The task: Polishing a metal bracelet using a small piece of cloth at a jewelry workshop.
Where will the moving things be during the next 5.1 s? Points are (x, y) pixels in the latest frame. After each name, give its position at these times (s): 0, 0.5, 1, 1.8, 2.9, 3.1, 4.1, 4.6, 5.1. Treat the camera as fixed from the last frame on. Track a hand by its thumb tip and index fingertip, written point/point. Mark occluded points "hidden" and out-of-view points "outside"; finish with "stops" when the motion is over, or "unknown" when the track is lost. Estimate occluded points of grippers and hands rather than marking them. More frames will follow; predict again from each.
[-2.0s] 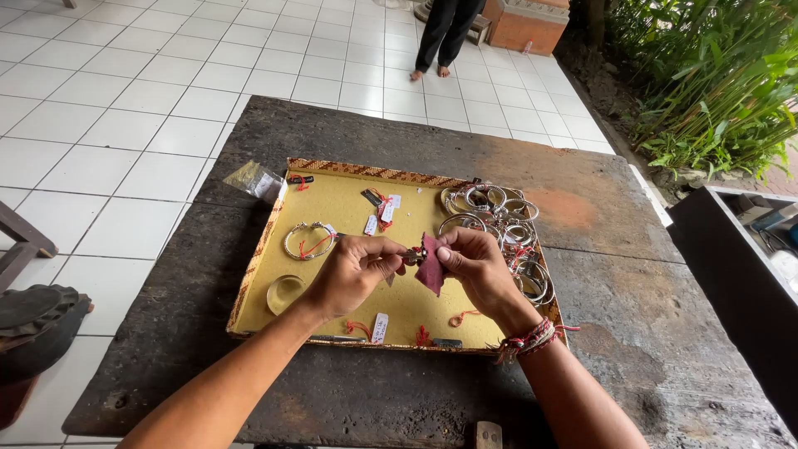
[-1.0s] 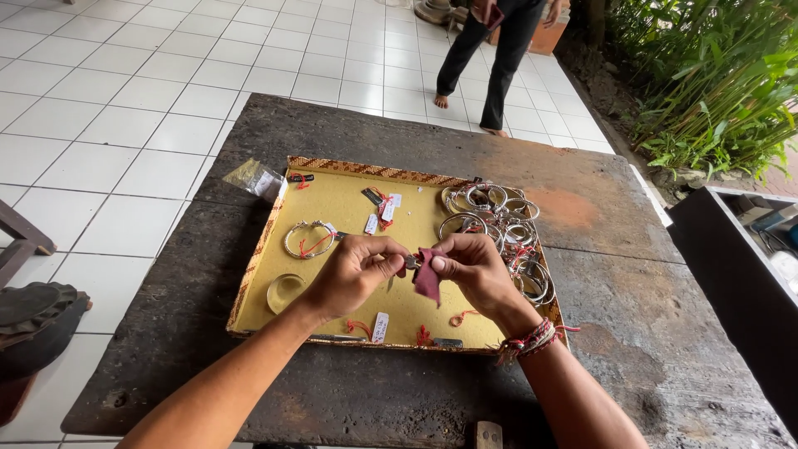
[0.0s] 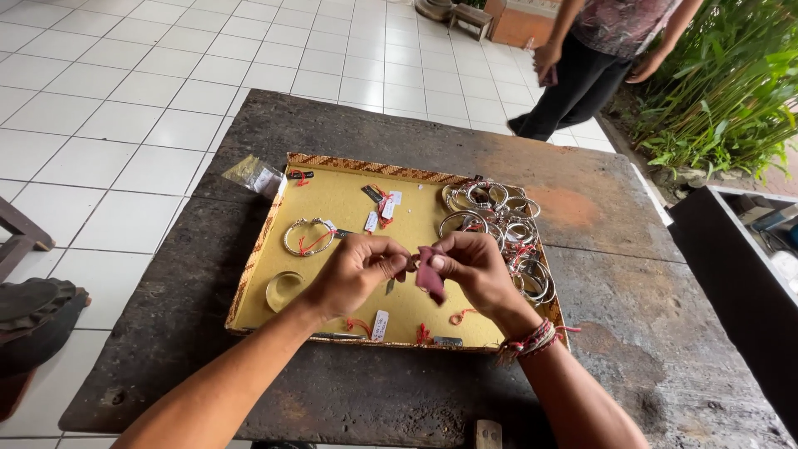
small maroon polishing cloth: (430, 274) (417, 272) (445, 247) (436, 261) (448, 273) (450, 275) (458, 276) (429, 276) (428, 275)
silver bracelet with ornament and red-string tag: (414, 262) (407, 262) (431, 226) (417, 252) (436, 276) (439, 280) (444, 278) (418, 266) (416, 264)
left hand: (404, 257)/(410, 271) (414, 256)/(421, 271) (339, 189)/(352, 198) (380, 227)/(390, 219) (439, 291)/(420, 316) (443, 300)/(429, 319) (434, 289)/(435, 302) (413, 268)/(414, 290) (410, 259)/(411, 282)
right hand: (425, 261)/(427, 264) (419, 263)/(424, 264) (453, 234)/(445, 234) (435, 252)/(438, 246) (440, 275)/(448, 262) (447, 276)/(452, 263) (455, 279)/(456, 264) (423, 280)/(429, 267) (422, 271)/(428, 263)

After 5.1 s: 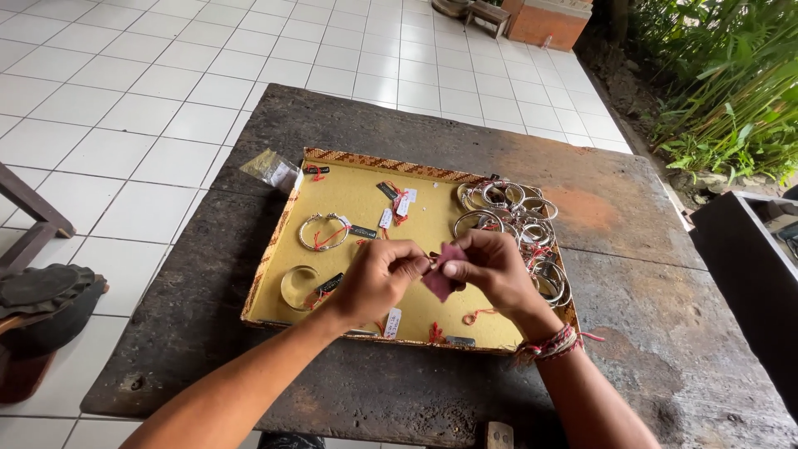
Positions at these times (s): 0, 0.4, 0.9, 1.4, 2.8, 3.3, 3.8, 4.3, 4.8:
left hand: (427, 257)/(428, 280) (426, 249)/(427, 270) (417, 246)/(415, 267) (425, 249)/(425, 273) (409, 243)/(409, 260) (429, 252)/(429, 281) (427, 245)/(428, 273) (424, 250)/(425, 280) (417, 244)/(426, 250)
right hand: (438, 270)/(445, 261) (442, 261)/(445, 256) (445, 261)/(444, 257) (433, 268)/(433, 265) (446, 257)/(441, 254) (429, 268)/(439, 267) (421, 269)/(429, 259) (419, 273)/(427, 267) (445, 265)/(441, 264)

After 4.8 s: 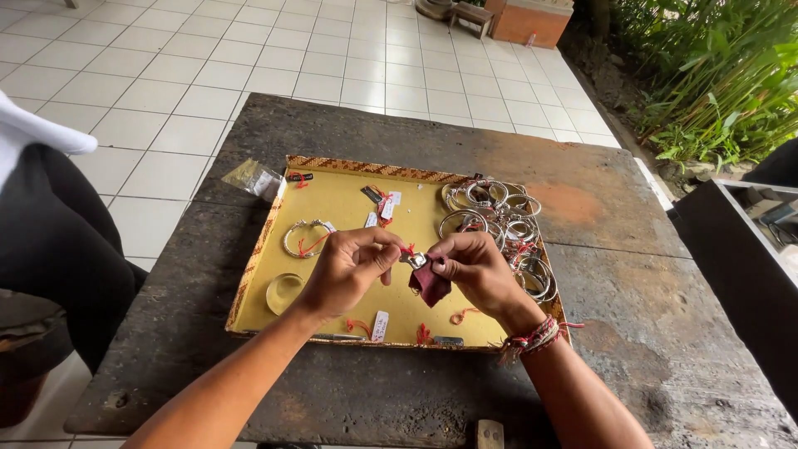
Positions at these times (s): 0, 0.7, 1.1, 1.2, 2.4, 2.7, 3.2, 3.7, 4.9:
left hand: (398, 247)/(408, 252) (409, 258)/(411, 258) (401, 252)/(404, 250) (403, 255)/(406, 253) (405, 257)/(405, 267) (394, 248)/(395, 260) (389, 243)/(396, 249) (410, 261)/(412, 257) (404, 254)/(405, 264)
right hand: (427, 266)/(423, 265) (421, 266)/(427, 270) (423, 263)/(422, 264) (425, 264)/(425, 266) (425, 263)/(430, 263) (429, 261)/(428, 265) (439, 264)/(442, 272) (432, 268)/(439, 274) (431, 259)/(430, 266)

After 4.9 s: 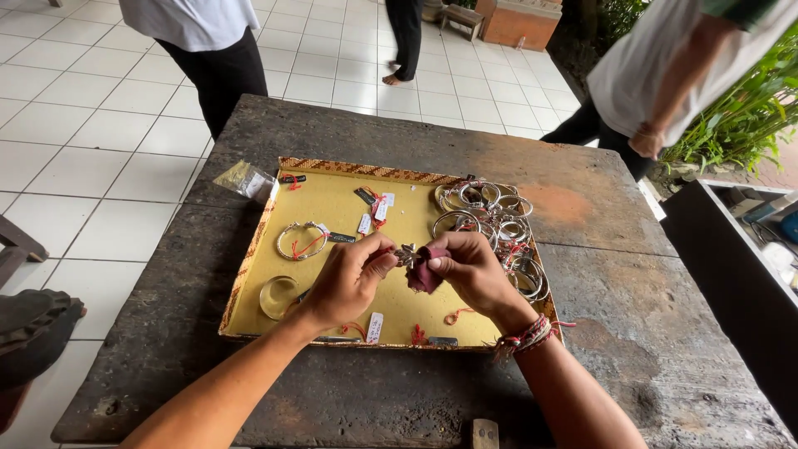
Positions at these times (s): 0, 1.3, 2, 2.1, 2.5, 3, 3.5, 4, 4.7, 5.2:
small maroon polishing cloth: (426, 268) (426, 262) (417, 275) (426, 270) (416, 266) (441, 225) (415, 264) (415, 278) (414, 278) (421, 288)
left hand: (397, 255)/(397, 265) (400, 260)/(400, 272) (403, 262)/(403, 272) (400, 257)/(402, 267) (397, 256)/(399, 269) (390, 250)/(394, 263) (399, 257)/(399, 269) (398, 255)/(403, 266) (403, 262)/(410, 277) (408, 259)/(414, 267)
right hand: (423, 260)/(422, 266) (419, 266)/(419, 263) (410, 269)/(414, 270) (417, 259)/(417, 259) (419, 257)/(426, 255) (472, 212)/(457, 222) (402, 262)/(409, 253) (424, 257)/(423, 266) (406, 268)/(410, 275) (410, 265)/(413, 271)

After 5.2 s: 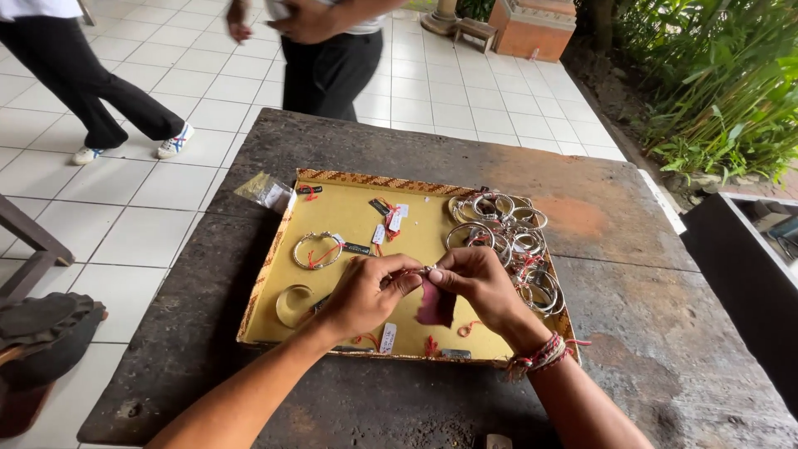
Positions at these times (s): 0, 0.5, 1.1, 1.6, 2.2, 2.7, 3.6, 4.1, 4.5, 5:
small maroon polishing cloth: (436, 301) (438, 292) (446, 278) (437, 277) (416, 275) (422, 281) (419, 293) stops
silver bracelet with ornament and red-string tag: (425, 271) (424, 263) (419, 265) (417, 271) (395, 276) (398, 276) (405, 276) (419, 280) hidden hidden
left hand: (424, 271)/(430, 279) (415, 268)/(421, 275) (416, 266)/(418, 277) (420, 274)/(423, 285) (431, 288)/(411, 292) (418, 273)/(404, 296) (424, 289)/(400, 295) (418, 289)/(402, 298) (422, 281)/(398, 293) (424, 285)/(395, 293)
right hand: (426, 277)/(428, 283) (441, 259)/(439, 264) (443, 252)/(446, 237) (436, 266)/(441, 231) (420, 278)/(422, 284) (426, 282)/(428, 285) (412, 298)/(415, 302) (417, 292)/(424, 292) (422, 289)/(427, 295) (416, 292)/(417, 298)

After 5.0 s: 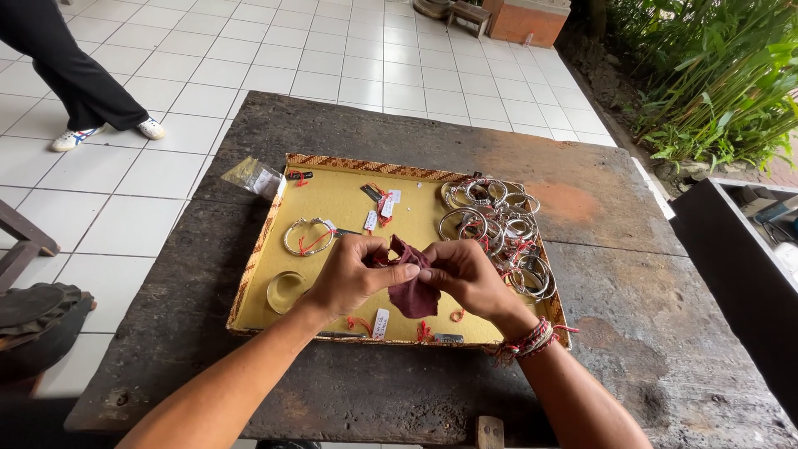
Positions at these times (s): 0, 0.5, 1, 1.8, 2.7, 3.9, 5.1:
small maroon polishing cloth: (411, 279) (416, 272) (415, 273) (405, 257) (405, 260) (411, 266) (412, 271)
left hand: (417, 269)/(387, 278) (411, 264)/(397, 278) (412, 266)/(396, 279) (400, 247)/(386, 263) (400, 249)/(387, 266) (411, 255)/(399, 268) (410, 262)/(394, 275)
right hand: (408, 277)/(410, 283) (421, 263)/(423, 269) (418, 262)/(420, 267) (467, 215)/(460, 214) (442, 228)/(441, 227) (416, 257)/(414, 258) (419, 264)/(420, 269)

